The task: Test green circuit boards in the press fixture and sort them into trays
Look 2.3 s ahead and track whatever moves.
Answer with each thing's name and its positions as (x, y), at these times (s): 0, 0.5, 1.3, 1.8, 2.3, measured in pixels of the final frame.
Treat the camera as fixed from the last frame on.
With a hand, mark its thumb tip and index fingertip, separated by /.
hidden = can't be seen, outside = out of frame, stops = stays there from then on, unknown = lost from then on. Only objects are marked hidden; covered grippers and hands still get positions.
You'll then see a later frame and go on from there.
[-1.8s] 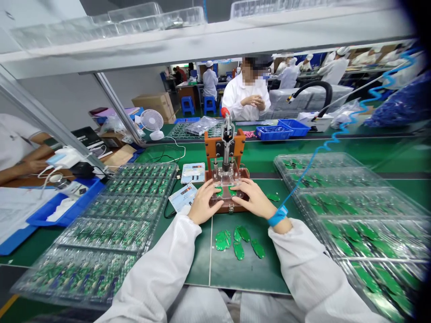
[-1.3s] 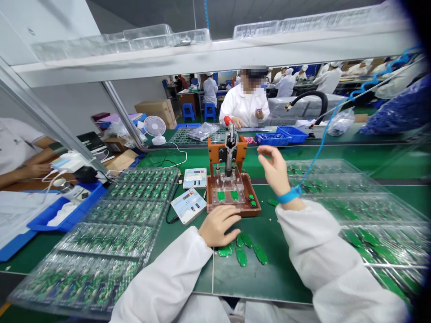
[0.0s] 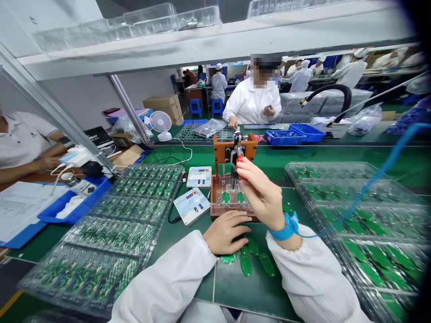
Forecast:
left hand: (248, 241)/(251, 232) (243, 238)/(243, 233) (201, 208)/(202, 183) (196, 209)/(197, 182) (195, 210)/(196, 182)

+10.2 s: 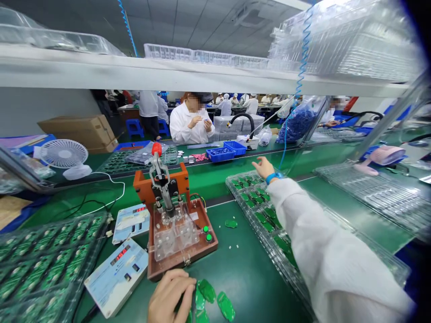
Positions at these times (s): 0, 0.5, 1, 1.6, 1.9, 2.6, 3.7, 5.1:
red-handled press lever: (157, 149) (157, 149) (157, 149) (157, 149) (157, 149) (157, 149) (142, 220) (163, 217)
green oval circuit board: outside outside outside (163, 255) (169, 244) (167, 247) (164, 250) (164, 250)
green oval circuit board: (226, 306) (226, 306) (226, 310) (199, 248) (186, 237) (184, 240) (182, 243) (182, 243)
left hand: (188, 287)/(195, 286) (176, 291)/(181, 288) outside/(190, 322) (169, 262)/(164, 252) (173, 250)/(170, 243) (169, 251)/(168, 244) (195, 288)/(201, 274) unknown
right hand: (251, 161)/(254, 159) outside/(231, 317) outside/(221, 312) (200, 257)/(196, 246) (187, 243)/(183, 234) (187, 246)/(185, 239) (162, 222)/(133, 208) (172, 234)/(155, 228)

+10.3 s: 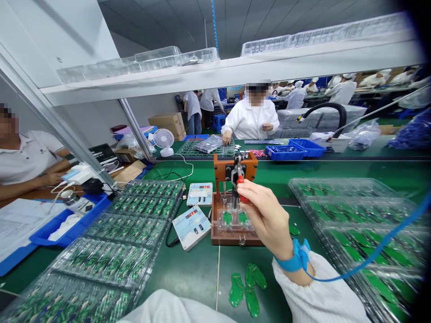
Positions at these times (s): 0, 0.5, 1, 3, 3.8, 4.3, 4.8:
red-handled press lever: (241, 186) (242, 137) (237, 136) stops
green oval circuit board: (236, 293) (236, 293) (236, 293) (236, 293) (237, 296) (228, 218) (229, 218)
green oval circuit board: (258, 276) (258, 276) (258, 276) (258, 276) (260, 278) (248, 221) (245, 219)
right hand: (243, 205)/(238, 191) (247, 129)/(235, 123) (257, 155)/(257, 147) outside (264, 290)/(252, 268) (249, 227)/(246, 215) (243, 225)/(241, 218)

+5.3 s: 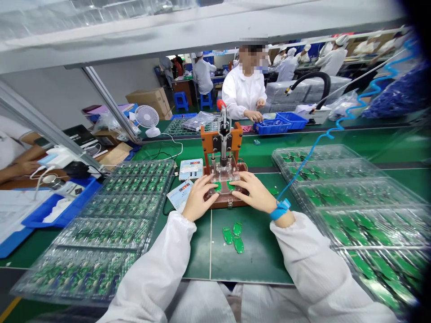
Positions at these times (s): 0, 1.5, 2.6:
red-handled press lever: (221, 104) (224, 150) (228, 154)
left hand: (217, 194)/(218, 189) (236, 222)/(241, 217) (195, 200)/(195, 176)
right hand: (234, 191)/(231, 185) (233, 172)/(223, 155) (229, 172)/(224, 155)

